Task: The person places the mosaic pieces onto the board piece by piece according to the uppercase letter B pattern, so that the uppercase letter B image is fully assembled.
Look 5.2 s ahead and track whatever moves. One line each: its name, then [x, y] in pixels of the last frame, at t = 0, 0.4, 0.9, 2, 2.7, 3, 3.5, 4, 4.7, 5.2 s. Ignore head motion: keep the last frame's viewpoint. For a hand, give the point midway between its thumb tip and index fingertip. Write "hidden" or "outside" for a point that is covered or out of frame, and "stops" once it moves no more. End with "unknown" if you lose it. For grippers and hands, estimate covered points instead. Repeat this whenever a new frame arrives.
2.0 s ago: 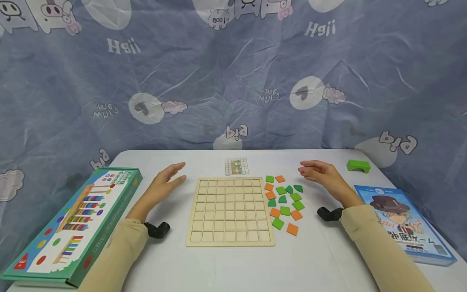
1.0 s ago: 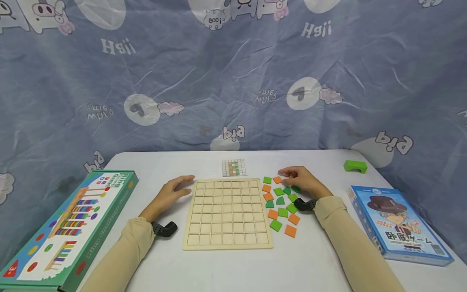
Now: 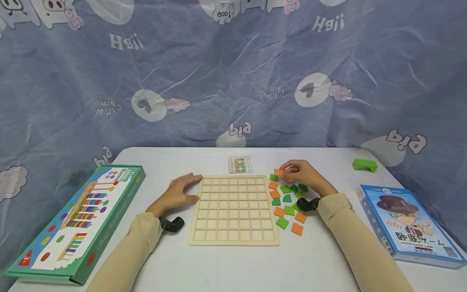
orange square tile: [278, 172] [264, 171] [250, 173] [227, 180] [224, 188] stops
right hand: [286, 173] [271, 172] [257, 174] [233, 181] [231, 188] [231, 187] [239, 176] [268, 163] [281, 170] [280, 176]

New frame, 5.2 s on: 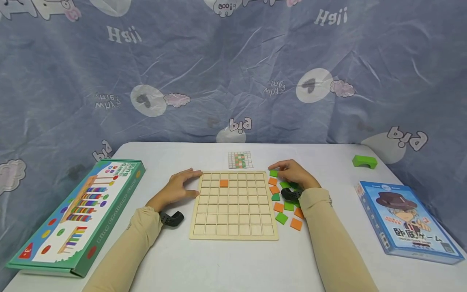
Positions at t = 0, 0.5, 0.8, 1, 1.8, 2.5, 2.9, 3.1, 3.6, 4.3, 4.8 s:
light green square tile: [274, 173] [271, 171] [271, 170] [270, 168] [248, 162] [235, 169] [234, 177] [233, 180] stops
right hand: [279, 172] [279, 173] [279, 171] [278, 168] [256, 163] [242, 171] [242, 178] [242, 181] [240, 184] [243, 175] [259, 168]

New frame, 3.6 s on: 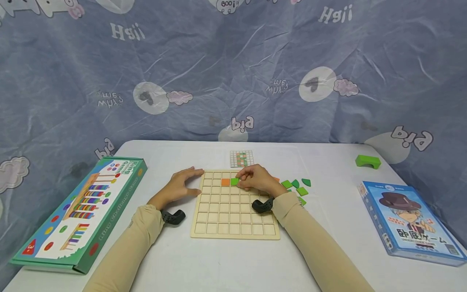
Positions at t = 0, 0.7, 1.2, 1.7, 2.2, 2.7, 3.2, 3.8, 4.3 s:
dark green quarter-circle tile: [306, 182] [306, 182] [306, 182] [306, 182] [306, 182] [306, 181] [307, 177] [299, 175] [278, 173]
right hand: [242, 182] [244, 174] [261, 167] [292, 166] [309, 175] [311, 184] [314, 180] [305, 173] [285, 172]

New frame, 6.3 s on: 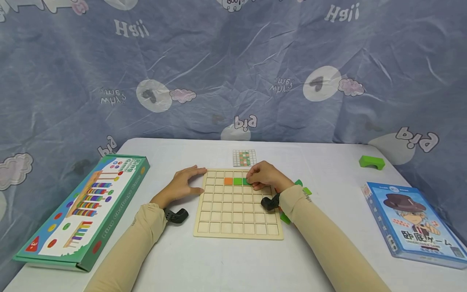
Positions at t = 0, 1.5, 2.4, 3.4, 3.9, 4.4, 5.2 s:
light green square tile: [290, 184] [290, 184] [290, 184] [285, 175] [272, 168] [256, 172] [233, 177]
right hand: [252, 181] [295, 170] [298, 185] [293, 176] [280, 169] [263, 173] [240, 178]

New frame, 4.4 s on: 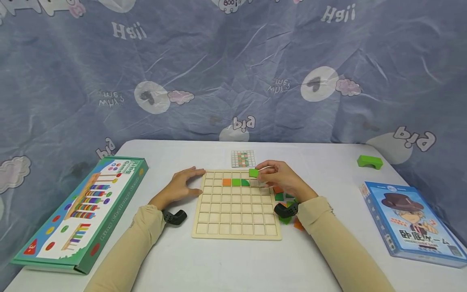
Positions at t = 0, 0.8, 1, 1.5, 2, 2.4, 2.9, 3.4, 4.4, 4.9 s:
light green square tile: [254, 173] [231, 178] [229, 179] [228, 187] stops
right hand: [261, 173] [239, 179] [237, 180] [235, 188] [235, 191] [235, 186] [250, 171] [273, 167] [285, 178] [284, 178]

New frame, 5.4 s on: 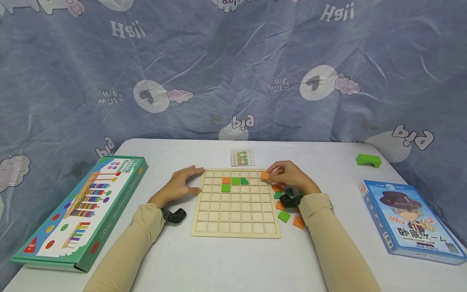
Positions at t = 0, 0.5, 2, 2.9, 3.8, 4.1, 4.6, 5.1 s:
orange square tile: [265, 175] [252, 179] [244, 188] stops
orange square tile: [277, 188] [277, 188] [277, 188] [277, 188] [277, 188] [277, 187] [276, 182] [266, 179]
right hand: [272, 177] [260, 181] [253, 188] [278, 181] [285, 188] [285, 188] [284, 184] [275, 180]

